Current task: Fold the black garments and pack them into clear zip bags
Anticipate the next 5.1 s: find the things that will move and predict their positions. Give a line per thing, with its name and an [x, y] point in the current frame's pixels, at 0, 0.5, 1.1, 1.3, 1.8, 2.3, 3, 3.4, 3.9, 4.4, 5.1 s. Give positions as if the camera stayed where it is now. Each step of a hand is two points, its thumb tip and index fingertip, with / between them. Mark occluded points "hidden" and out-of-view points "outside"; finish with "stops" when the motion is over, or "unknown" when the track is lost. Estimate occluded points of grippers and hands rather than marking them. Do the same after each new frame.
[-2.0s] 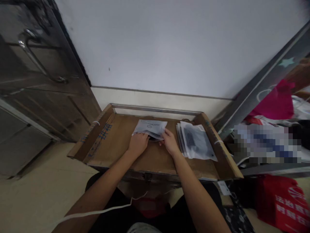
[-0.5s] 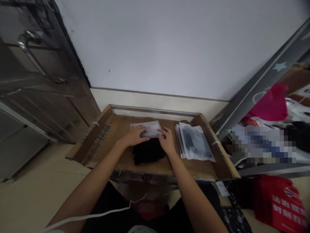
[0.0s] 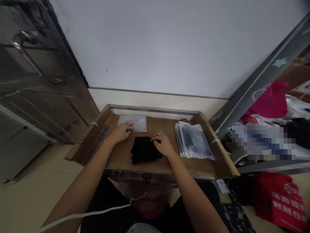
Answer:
frosted zip bag with logo: [132, 123] [125, 123] [122, 123] stops
black garment: [146, 150] [146, 150] [146, 150] [146, 150] [148, 152] [144, 154] [145, 155] [148, 158] [147, 155] [150, 149] [148, 154]
left hand: [129, 131]/[134, 129] [127, 132]/[133, 128] [159, 159]/[158, 149] [160, 155]/[157, 148] [157, 143]/[152, 145] [129, 134]/[128, 138] [125, 153]/[127, 150] [136, 174]/[136, 156] [132, 131]/[133, 130] [147, 142]/[146, 139] [132, 134]/[137, 131]
right hand: [155, 141]/[149, 142] [156, 140]/[151, 141] [164, 132]/[162, 132] [165, 132]/[163, 131] [165, 132]/[164, 131] [160, 139]/[157, 136] [167, 166]/[162, 155] [172, 165]/[166, 159] [172, 134]/[167, 132] [154, 144]/[158, 135] [158, 135]/[161, 129]

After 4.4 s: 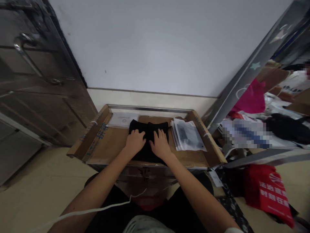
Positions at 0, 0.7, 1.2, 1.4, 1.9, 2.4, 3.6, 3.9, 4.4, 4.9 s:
frosted zip bag with white label: [188, 135] [188, 135] [188, 135] [188, 135] [188, 135] [188, 135] [148, 133] [149, 135] [148, 132] [144, 127]
black garment: hidden hidden hidden hidden hidden hidden [148, 133] [149, 135] [148, 133] [144, 128]
left hand: [145, 138]/[144, 136] [131, 130]/[135, 128] [140, 136]/[141, 127] [140, 135]/[141, 126] [141, 133]/[141, 126] [142, 131]/[140, 125] [136, 130]/[138, 126] [128, 128]/[132, 127] [134, 127]/[136, 126] [131, 123]/[132, 121]
right hand: [151, 140]/[155, 131] [155, 131]/[158, 126] [154, 132]/[161, 124] [153, 132]/[162, 124] [153, 133]/[162, 124] [160, 134]/[157, 127] [154, 147]/[153, 146] [160, 139]/[165, 136] [159, 137]/[164, 129] [155, 137]/[160, 130]

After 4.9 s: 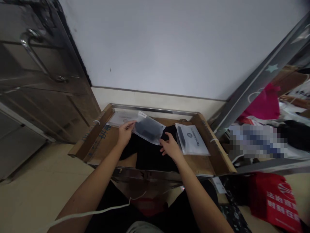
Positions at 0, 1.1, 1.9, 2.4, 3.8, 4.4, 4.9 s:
left hand: [134, 124]/[136, 122] [161, 139]/[160, 138] [154, 137]/[154, 138] [146, 139]/[147, 136] [155, 139]/[155, 138] [161, 140]/[160, 141] [162, 138]/[161, 139]
right hand: [159, 140]/[164, 133] [164, 137]/[163, 131] stops

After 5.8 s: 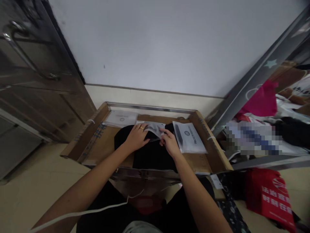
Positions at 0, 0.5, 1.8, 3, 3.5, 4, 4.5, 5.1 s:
frosted zip bag with white label: [150, 129] [151, 130] [167, 121] [128, 120] [122, 118] stops
black garment: [152, 135] [154, 139] [151, 142] stops
left hand: [149, 138]/[150, 130] [149, 140]/[150, 139] [139, 132]/[139, 131] [120, 121]/[121, 116] [131, 126]/[130, 127] [127, 127]/[128, 125] [124, 132]/[130, 126] [123, 128]/[130, 124]
right hand: [162, 137]/[160, 130] [161, 135]/[160, 127] [176, 132]/[179, 123] [166, 134]/[163, 135] stops

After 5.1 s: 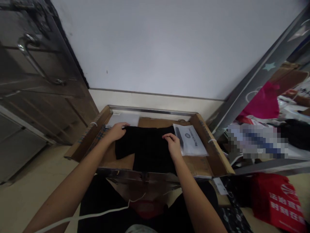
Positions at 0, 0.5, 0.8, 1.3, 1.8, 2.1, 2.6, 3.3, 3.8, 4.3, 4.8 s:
black garment: [150, 144] [150, 144] [150, 144] [158, 151] [149, 142] [153, 149] [152, 151] [149, 152] [149, 153] [151, 148] [148, 149]
left hand: [124, 130]/[131, 127] [149, 148]/[152, 144] [160, 159]/[165, 152] [158, 151]/[160, 146] [137, 127]/[137, 120] [136, 147]/[137, 140] [135, 151]/[137, 145] [131, 152]/[133, 147] [133, 169]/[133, 150] [133, 125]/[135, 125] [151, 135]/[149, 136]
right hand: [166, 137]/[163, 138] [165, 136]/[163, 137] [167, 134]/[164, 137] [169, 132]/[165, 135] [167, 139]/[168, 133] [174, 141]/[173, 134] [174, 150]/[170, 141] [169, 151]/[169, 141] [174, 172]/[171, 170] [174, 130]/[170, 129] [161, 132]/[157, 127]

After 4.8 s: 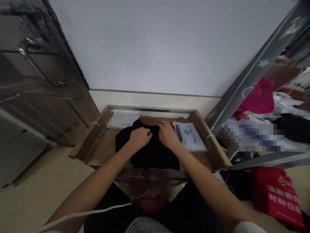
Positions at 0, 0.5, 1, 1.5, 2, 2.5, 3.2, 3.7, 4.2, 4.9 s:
frosted zip bag with dark contents: [190, 137] [190, 137] [190, 137] [190, 137] [190, 137] [190, 137] [190, 137] [188, 135] [189, 126] [181, 128]
left hand: [152, 133]/[150, 134] [119, 134]/[116, 134] [122, 129]/[117, 123] [116, 135]/[117, 134] [127, 144]/[128, 143] [136, 166]/[139, 157] [134, 164]/[140, 157] [131, 140]/[130, 132] [130, 141]/[129, 133] [132, 144]/[133, 131]
right hand: [161, 130]/[157, 125] [156, 139]/[159, 129] [155, 139]/[156, 130] [155, 141]/[157, 130] [155, 169]/[155, 159] [180, 163]/[176, 163] [190, 168]/[180, 164] [189, 149]/[185, 143] [197, 134]/[193, 132] [192, 129]/[190, 129]

